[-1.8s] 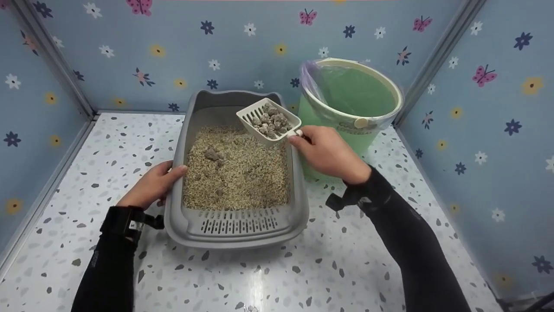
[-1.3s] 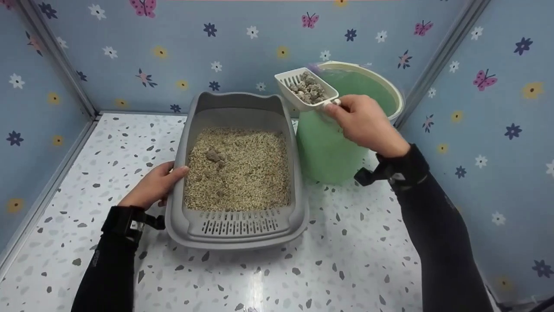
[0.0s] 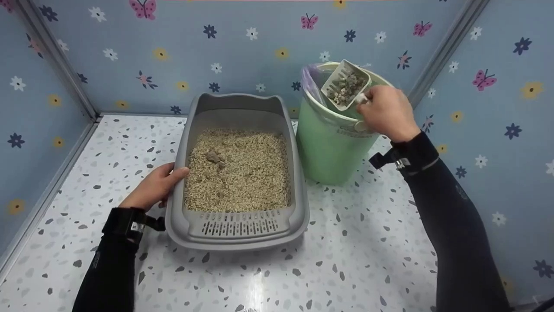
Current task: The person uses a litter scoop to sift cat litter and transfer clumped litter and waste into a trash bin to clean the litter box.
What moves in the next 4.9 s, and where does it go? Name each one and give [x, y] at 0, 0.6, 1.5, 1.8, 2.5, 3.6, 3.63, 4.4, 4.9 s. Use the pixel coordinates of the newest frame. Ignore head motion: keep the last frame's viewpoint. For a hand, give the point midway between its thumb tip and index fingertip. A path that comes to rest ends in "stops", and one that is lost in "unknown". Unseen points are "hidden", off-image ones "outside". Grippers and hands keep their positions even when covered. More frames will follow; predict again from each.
white slotted litter scoop: [347, 87] [342, 88] [275, 119] [269, 147] [275, 172] [246, 163] [245, 163] [231, 160] [225, 155]
right hand: [354, 106] [364, 101] [297, 124] [289, 142] [269, 136] [252, 148] [251, 148] [240, 145] [233, 140]

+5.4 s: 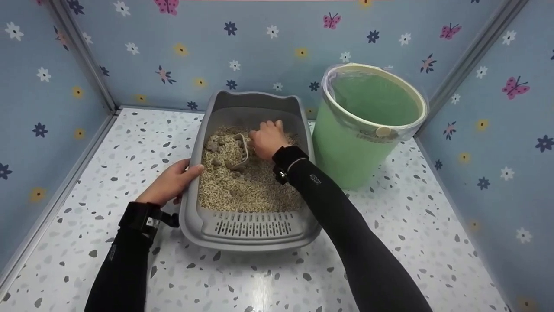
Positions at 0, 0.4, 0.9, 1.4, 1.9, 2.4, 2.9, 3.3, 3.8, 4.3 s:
white slotted litter scoop: [235, 150] [233, 149] [233, 150] [231, 157] [228, 160] stops
right hand: [246, 138] [242, 137] [242, 140] [244, 147] [243, 151] [240, 151] [240, 151] [239, 153] stops

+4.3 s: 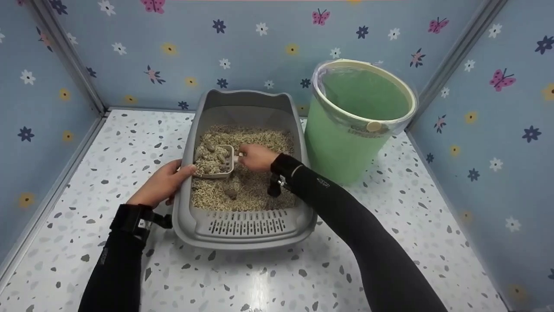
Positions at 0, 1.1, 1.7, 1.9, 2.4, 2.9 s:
white slotted litter scoop: [217, 161] [217, 161] [216, 161] [216, 161] [220, 155] [246, 143]
right hand: [231, 154] [231, 154] [230, 154] [230, 155] [236, 153] [263, 152]

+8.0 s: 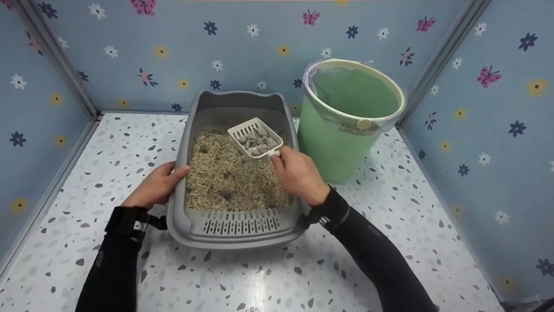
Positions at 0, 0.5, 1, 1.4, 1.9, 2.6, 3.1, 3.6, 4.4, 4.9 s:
white slotted litter scoop: [257, 140] [254, 154] [256, 140] [254, 148] [256, 146] [266, 128] [314, 82] [342, 77] [345, 86] [343, 82]
right hand: [269, 162] [268, 164] [270, 161] [269, 164] [269, 162] [283, 143] [331, 99] [349, 94] [360, 98] [360, 96]

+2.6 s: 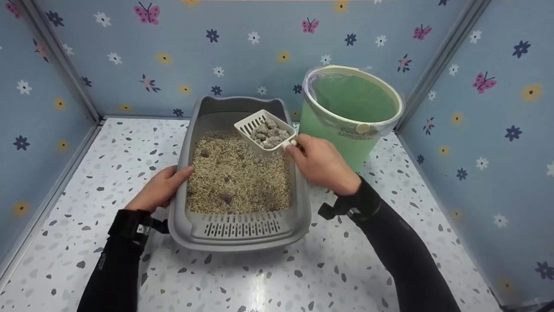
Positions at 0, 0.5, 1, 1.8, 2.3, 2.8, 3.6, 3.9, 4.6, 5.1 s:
white slotted litter scoop: [267, 132] [314, 87] [341, 83] [344, 91] [342, 87] [315, 88] [259, 191] [273, 194] [256, 201] [230, 200]
right hand: [283, 146] [330, 104] [348, 99] [359, 102] [358, 100] [330, 107] [278, 176] [284, 169] [259, 185] [243, 193]

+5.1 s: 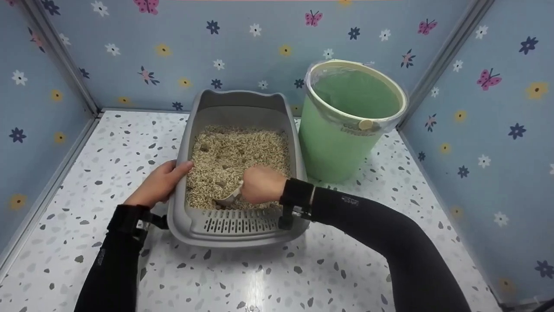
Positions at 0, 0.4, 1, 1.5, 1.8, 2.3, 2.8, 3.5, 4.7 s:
white slotted litter scoop: [230, 195] [216, 176] [227, 160] [225, 150] [218, 143] [216, 137] [215, 133] [213, 133] [212, 148]
right hand: [243, 188] [231, 176] [243, 156] [237, 142] [234, 136] [234, 130] [234, 128] [233, 129] [231, 145]

